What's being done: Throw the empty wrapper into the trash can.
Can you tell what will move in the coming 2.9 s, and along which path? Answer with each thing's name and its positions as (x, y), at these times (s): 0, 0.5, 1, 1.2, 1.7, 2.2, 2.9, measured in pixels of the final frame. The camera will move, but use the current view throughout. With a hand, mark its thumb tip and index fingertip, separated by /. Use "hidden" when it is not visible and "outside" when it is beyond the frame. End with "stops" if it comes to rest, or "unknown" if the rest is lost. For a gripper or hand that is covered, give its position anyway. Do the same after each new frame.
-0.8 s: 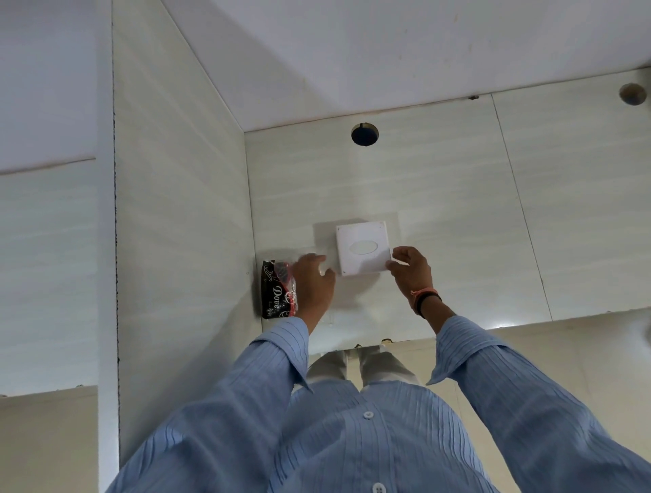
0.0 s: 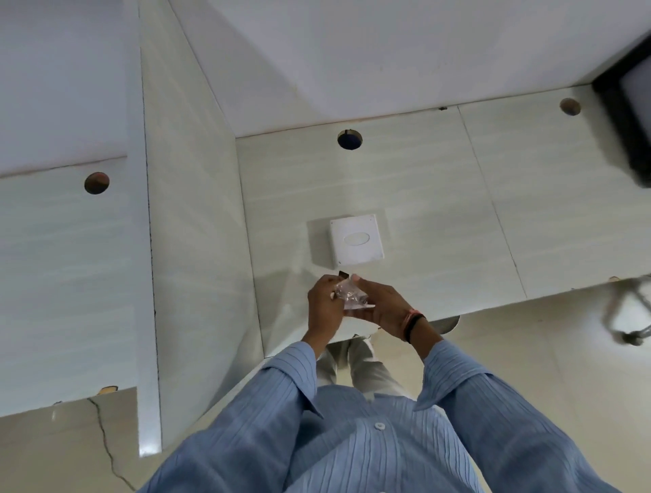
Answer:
black and red plastic wrapper: (349, 293) (440, 338) (562, 486) outside (621, 458) (568, 395) (453, 314)
left hand: (337, 300)/(345, 286) (439, 338)/(440, 308) (542, 469)/(545, 449) (567, 473)/(578, 471) (585, 439)/(591, 447) (553, 396)/(563, 385) (461, 325)/(461, 317)
right hand: (353, 281)/(346, 289) (440, 340)/(441, 332) (555, 470)/(560, 468) outside/(584, 479) (608, 460)/(609, 455) (559, 407)/(561, 402) (460, 324)/(460, 312)

